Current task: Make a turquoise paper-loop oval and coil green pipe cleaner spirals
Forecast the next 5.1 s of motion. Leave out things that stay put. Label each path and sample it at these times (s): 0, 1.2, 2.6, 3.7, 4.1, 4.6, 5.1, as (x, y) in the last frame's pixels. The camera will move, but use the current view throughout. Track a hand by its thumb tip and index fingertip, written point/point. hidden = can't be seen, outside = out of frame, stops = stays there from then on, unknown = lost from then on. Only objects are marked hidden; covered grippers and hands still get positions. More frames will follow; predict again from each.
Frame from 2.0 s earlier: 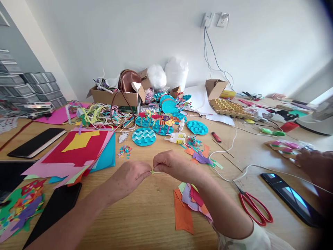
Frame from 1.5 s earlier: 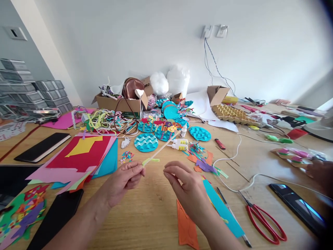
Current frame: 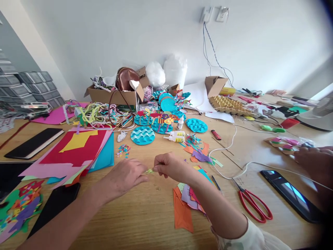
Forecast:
light green pipe cleaner spiral: (150, 171) (151, 163) (157, 157) (156, 159) (152, 161) (156, 167) (152, 163)
thin white stick: (153, 171) (164, 154) (162, 155) (172, 154) (155, 159) (156, 162) (157, 164)
left hand: (148, 175)/(144, 176) (149, 164)/(145, 174) (153, 161)/(154, 168) (152, 161)/(152, 167) (151, 163)/(151, 171) (158, 167)/(153, 175) (151, 163)/(145, 173)
right hand: (156, 169)/(157, 173) (157, 164)/(156, 171) (165, 154)/(164, 156) (158, 160)/(156, 166) (162, 164)/(157, 163) (159, 163)/(163, 168) (159, 165)/(159, 167)

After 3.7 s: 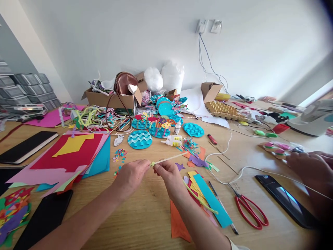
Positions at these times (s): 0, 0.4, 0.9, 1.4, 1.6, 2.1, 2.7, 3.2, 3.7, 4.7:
light green pipe cleaner spiral: (152, 165) (149, 167) (152, 172) (148, 168) (152, 166) (136, 157) (141, 158) (148, 160) (147, 161) (144, 167)
thin white stick: (169, 159) (152, 165) (153, 167) (154, 169) (158, 168) (152, 170) (156, 172) (166, 175) (163, 175) (154, 177)
left hand: (149, 166)/(149, 172) (148, 169)/(147, 177) (154, 173)/(149, 181) (147, 169)/(141, 179) (149, 160)/(150, 157) (153, 164)/(152, 163) (150, 160)/(147, 158) (157, 161)/(152, 160) (156, 163)/(151, 160) (149, 164)/(152, 166)
right hand: (155, 165)/(152, 171) (158, 170)/(153, 169) (156, 169)/(159, 174) (155, 171)/(155, 172) (164, 169)/(161, 173) (156, 173)/(155, 181) (168, 182)/(168, 191) (179, 186)/(182, 200) (173, 184)/(171, 189) (157, 182)/(158, 192)

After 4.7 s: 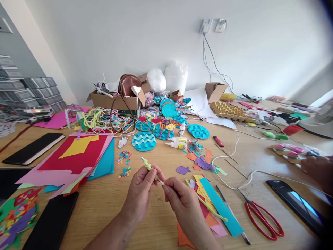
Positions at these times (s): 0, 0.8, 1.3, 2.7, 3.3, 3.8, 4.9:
light green pipe cleaner spiral: (151, 171) (160, 182) (168, 193) (170, 184) (175, 184) (176, 182) (178, 178)
thin white stick: (161, 182) (152, 166) (162, 192) (208, 156) (186, 184) (184, 169) (176, 177)
left hand: (155, 168)/(159, 170) (157, 169)/(161, 177) (166, 178)/(172, 185) (164, 191)/(164, 199) (165, 188)/(161, 199) (168, 191)/(166, 201) (164, 171)/(170, 172)
right hand: (164, 186)/(165, 197) (159, 188)/(158, 199) (165, 165)/(163, 173) (217, 140)/(216, 148) (169, 169)/(172, 174) (171, 161)/(173, 166) (171, 182)/(173, 187)

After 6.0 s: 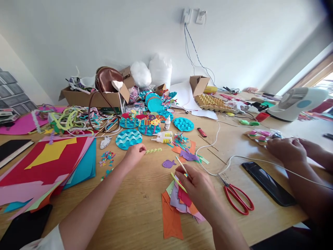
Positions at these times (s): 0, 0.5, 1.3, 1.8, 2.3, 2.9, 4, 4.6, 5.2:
thin white stick: (184, 168) (169, 164) (160, 168) (153, 169) (150, 169) (147, 169) (145, 170) stops
left hand: (146, 151)/(146, 151) (144, 151)/(148, 152) (154, 165)/(158, 163) (145, 166)/(151, 166) (142, 166)/(147, 164) (139, 166)/(146, 165) (137, 166)/(144, 168) (136, 165)/(141, 171) (137, 167)/(140, 175)
right hand: (177, 171)/(177, 176) (170, 166)/(168, 178) (162, 172)/(167, 185) (156, 175)/(158, 187) (151, 172)/(156, 191) (150, 174)/(156, 188) (146, 174)/(148, 190) (148, 175)/(152, 190) (149, 178)/(151, 190)

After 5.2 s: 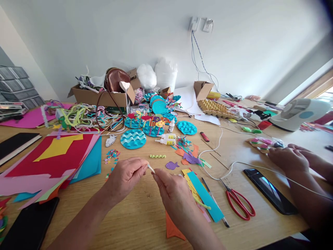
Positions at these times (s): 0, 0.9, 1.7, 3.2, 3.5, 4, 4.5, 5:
right hand: (156, 176)/(158, 188) (155, 175)/(156, 187) (156, 176)/(158, 188) (153, 174)/(155, 187) (151, 173)/(150, 186) (151, 173)/(148, 184) (150, 172)/(150, 188) (152, 174)/(155, 191)

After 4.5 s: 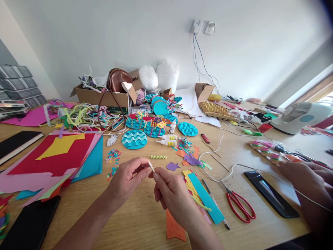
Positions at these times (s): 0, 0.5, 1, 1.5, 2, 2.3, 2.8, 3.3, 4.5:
right hand: (152, 172)/(152, 188) (154, 175)/(157, 191) (153, 174)/(150, 187) (152, 175)/(150, 188) (153, 175)/(157, 192) (154, 173)/(157, 190) (152, 174)/(151, 185) (150, 172)/(147, 182) (151, 172)/(149, 185)

